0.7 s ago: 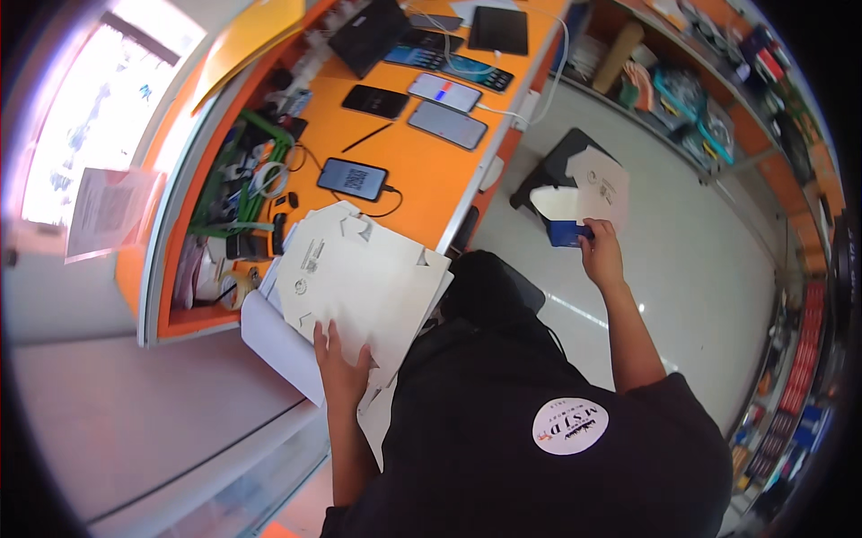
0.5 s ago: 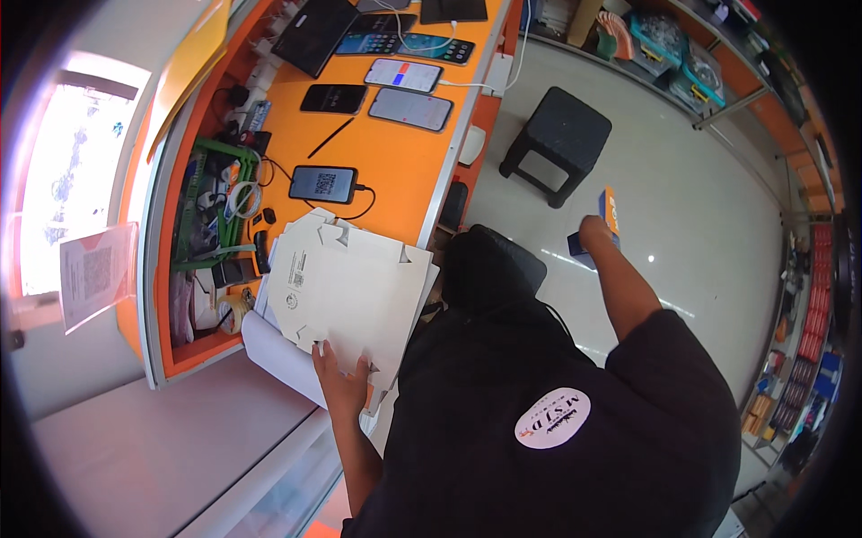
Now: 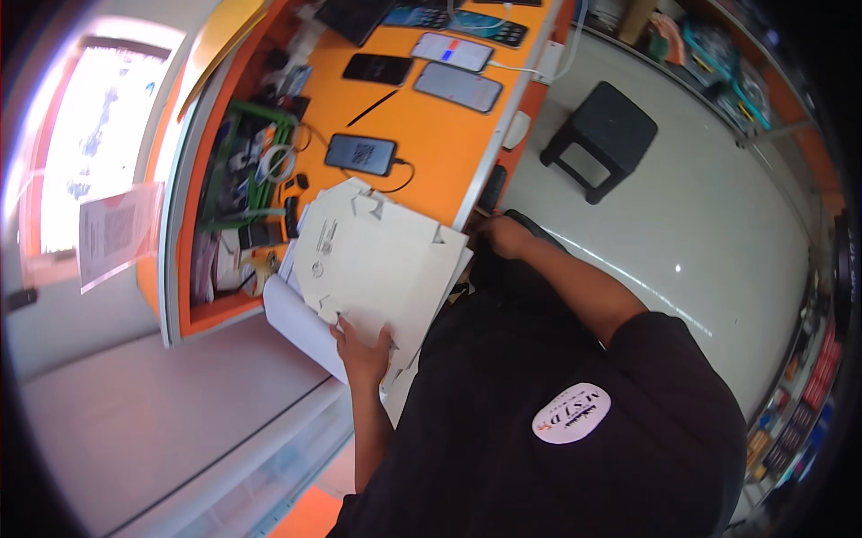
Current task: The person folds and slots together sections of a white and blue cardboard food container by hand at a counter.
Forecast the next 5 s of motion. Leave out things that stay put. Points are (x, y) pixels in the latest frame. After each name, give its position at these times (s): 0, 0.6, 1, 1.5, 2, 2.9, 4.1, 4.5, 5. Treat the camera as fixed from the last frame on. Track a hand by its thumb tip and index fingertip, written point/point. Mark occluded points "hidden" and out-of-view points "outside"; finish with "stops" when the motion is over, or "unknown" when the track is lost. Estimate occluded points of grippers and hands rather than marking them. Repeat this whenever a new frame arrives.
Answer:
white and blue cardboard container blank: (377, 270) (366, 265) (364, 272) (369, 269) (345, 280) (344, 285) (454, 171) (485, 175) (486, 306)
left hand: (386, 330)/(340, 319) (401, 326)/(360, 326) (409, 325)/(367, 308) (424, 289)/(387, 279) (373, 266)/(383, 261) (360, 295)/(367, 288) (435, 182)/(471, 175) (431, 318)/(461, 262) (466, 344)/(448, 329)
right hand: (490, 235)/(474, 227) (437, 239)/(433, 207) (432, 247)/(414, 236) (427, 271)/(403, 256) (408, 290)/(388, 291) (392, 307)/(380, 300) (498, 244)/(496, 194) (569, 127)/(534, 122) (501, 321)/(481, 271)

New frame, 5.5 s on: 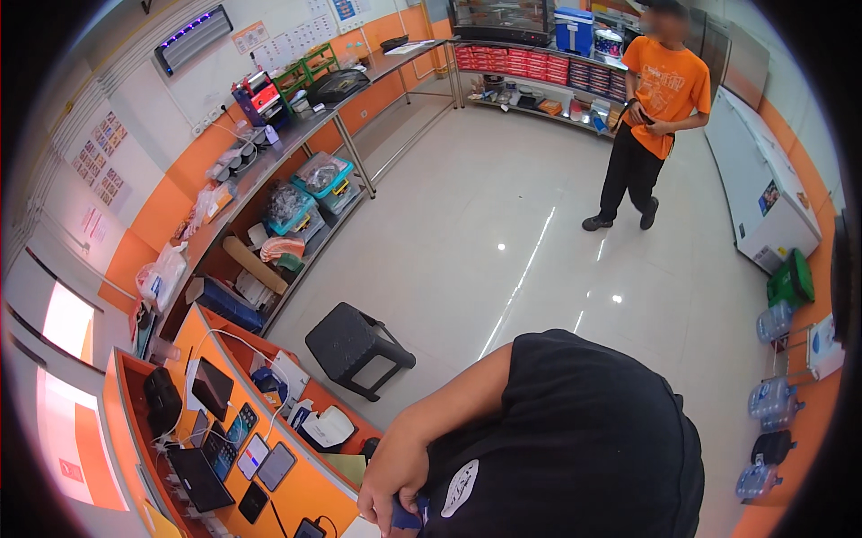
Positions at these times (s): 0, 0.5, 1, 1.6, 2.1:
left hand: (415, 519)/(406, 512) (422, 517)/(427, 504) outside/(412, 522) outside (434, 528)/(433, 515)
right hand: (419, 516)/(388, 537) (425, 494)/(407, 512) (401, 526)/(391, 531) (398, 530)/(385, 528) (431, 514)/(421, 526)

